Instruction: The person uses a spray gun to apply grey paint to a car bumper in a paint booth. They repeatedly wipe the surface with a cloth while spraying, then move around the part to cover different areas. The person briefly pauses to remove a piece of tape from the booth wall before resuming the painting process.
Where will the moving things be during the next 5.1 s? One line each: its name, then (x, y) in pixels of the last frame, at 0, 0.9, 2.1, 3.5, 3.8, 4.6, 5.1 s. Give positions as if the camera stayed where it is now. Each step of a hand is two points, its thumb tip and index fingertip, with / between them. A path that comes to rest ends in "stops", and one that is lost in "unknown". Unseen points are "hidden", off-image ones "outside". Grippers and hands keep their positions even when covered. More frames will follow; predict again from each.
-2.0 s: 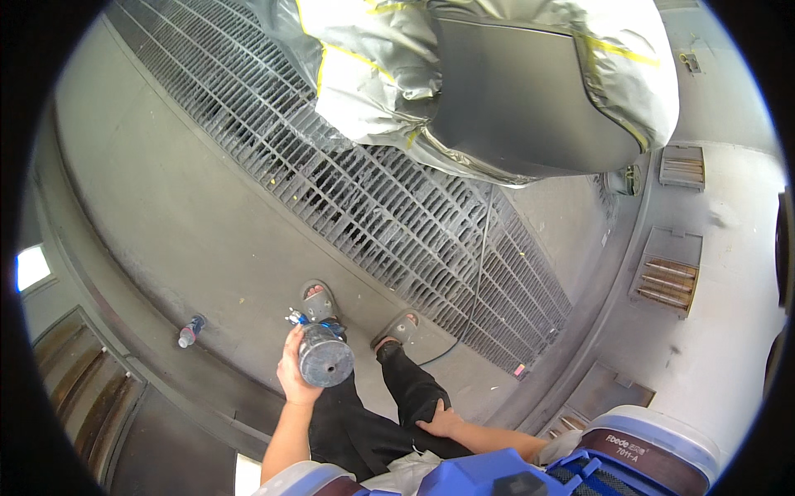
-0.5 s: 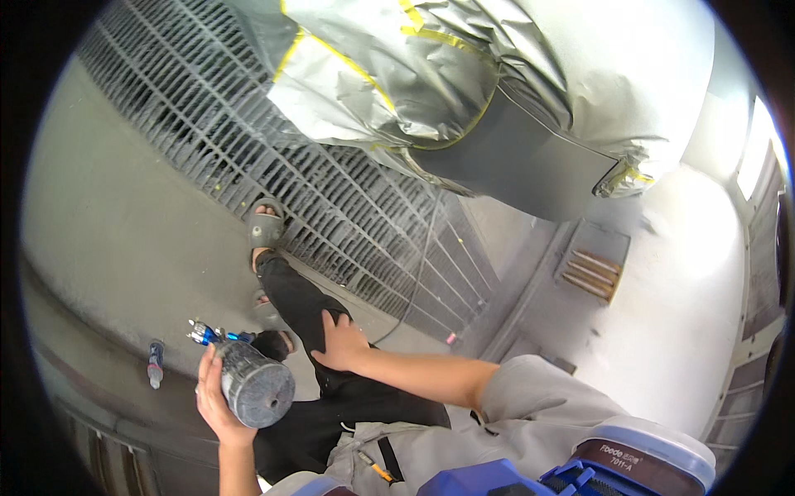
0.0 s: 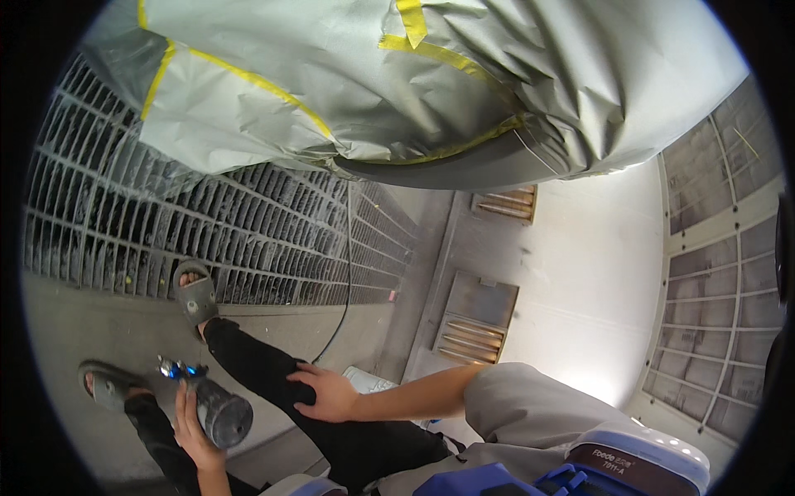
blue spray gun with grey paint cup: (209, 399) (186, 390) (199, 389) (358, 377) (375, 352) (399, 311) (398, 304)
folded beige wiping cloth: hidden hidden hidden (315, 369) (383, 348) (337, 211) (340, 210)
left hand: (212, 413)/(187, 392) (193, 399)/(172, 362) (204, 407)/(186, 374) (383, 397)/(410, 346) (401, 343)/(410, 313) (385, 167)/(372, 179) (388, 169)/(377, 181)
right hand: (300, 406)/(290, 376) (308, 406)/(301, 383) (303, 410)/(294, 387) (286, 393)/(294, 358) (324, 334)/(327, 313) (372, 296)/(369, 282) (371, 293)/(368, 279)

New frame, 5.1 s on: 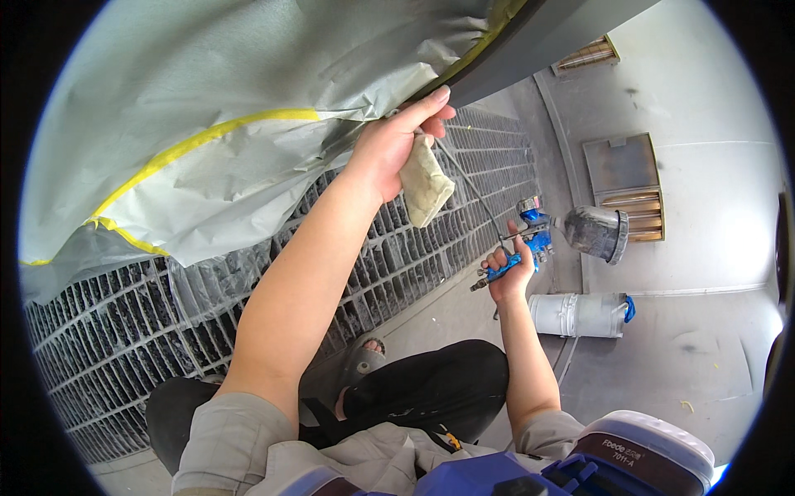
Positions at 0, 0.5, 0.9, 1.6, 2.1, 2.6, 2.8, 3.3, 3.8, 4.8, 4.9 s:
blue spray gun with grey paint cup: (556, 234) (555, 230) (554, 230) (554, 231) (548, 228) (547, 227) (548, 227) (546, 227) (548, 224) (549, 213) (549, 213)
folded beige wiping cloth: (425, 182) (424, 180) (425, 182) (419, 177) (419, 176) (418, 173) (419, 173) (419, 173) (425, 192) (444, 112) (440, 114)
left hand: (444, 91)/(443, 115) (447, 88)/(446, 114) (446, 86)/(448, 111) (444, 86)/(444, 110) (443, 87)/(442, 110) (440, 84)/(440, 106) (441, 84)/(440, 106) (443, 85)/(440, 107) (407, 108)/(418, 127) (442, 111)/(433, 94) (439, 113)/(429, 96)
right hand: (521, 237)/(509, 221) (515, 239)/(506, 223) (513, 239)/(505, 223) (515, 239)/(506, 224) (505, 240)/(501, 223) (508, 238)/(499, 222) (508, 238)/(500, 222) (506, 238)/(498, 221) (508, 233)/(498, 218) (508, 207)/(498, 187) (508, 207)/(498, 188)

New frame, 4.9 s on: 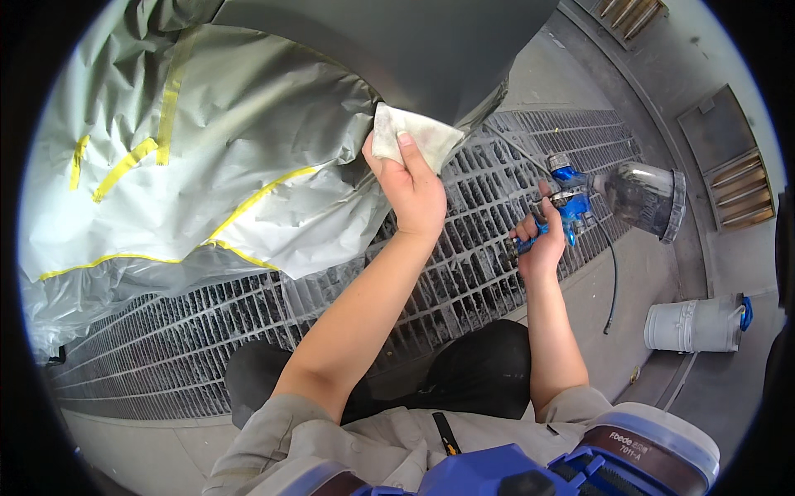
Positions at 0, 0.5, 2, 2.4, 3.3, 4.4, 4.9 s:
blue spray gun with grey paint cup: (598, 198) (597, 196) (595, 214) (581, 192) (463, 154) (419, 264) (405, 280)
folded beige wiping cloth: (415, 135) (401, 162) (475, 321) (461, 325) (472, 238) hidden hidden
grey-blue air hose: (607, 242) (607, 242) (607, 242) (607, 242) (607, 242) (580, 212) (590, 193)
left hand: (405, 136)/(407, 124) (407, 172)/(403, 158) (467, 328)/(483, 314) (471, 327)/(494, 314) (480, 192)/(465, 137) (424, 278)/(415, 229) (433, 303)/(373, 241)
right hand: (546, 200)/(539, 183) (549, 202)/(540, 186) (550, 217)/(547, 222) (534, 202)/(532, 202) (484, 238)/(502, 196) (595, 332)/(601, 331) (537, 314)/(542, 306)

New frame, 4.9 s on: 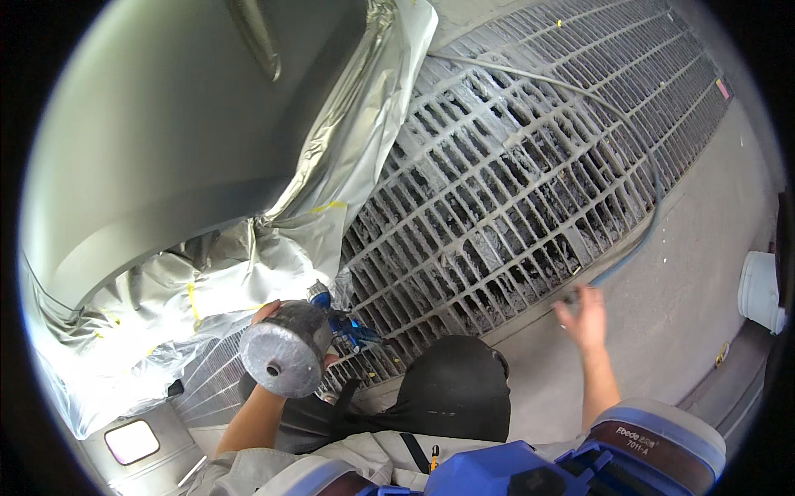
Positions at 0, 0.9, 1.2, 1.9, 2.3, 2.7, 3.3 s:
blue spray gun with grey paint cup: (302, 340) (142, 412) (147, 419) (134, 405) (170, 363) (152, 423) (169, 421)
folded beige wiping cloth: hidden (142, 442) (156, 441) (165, 426) (182, 404) (212, 399) (209, 391)
grey-blue air hose: (615, 112) (174, 434) (165, 439) (147, 447) (192, 416) (196, 407) (183, 413)
left hand: (322, 365)/(279, 302) (136, 475)/(110, 439) (138, 466)/(118, 438) (156, 425)/(136, 399) (180, 398)/(161, 382) (205, 387)/(208, 379) (204, 379)/(204, 372)
right hand: (571, 305)/(579, 293) (210, 437)/(204, 426) (204, 440)/(202, 426) (211, 415)/(192, 401) (197, 399)/(197, 378) (190, 439)/(156, 391) (188, 439)/(165, 378)

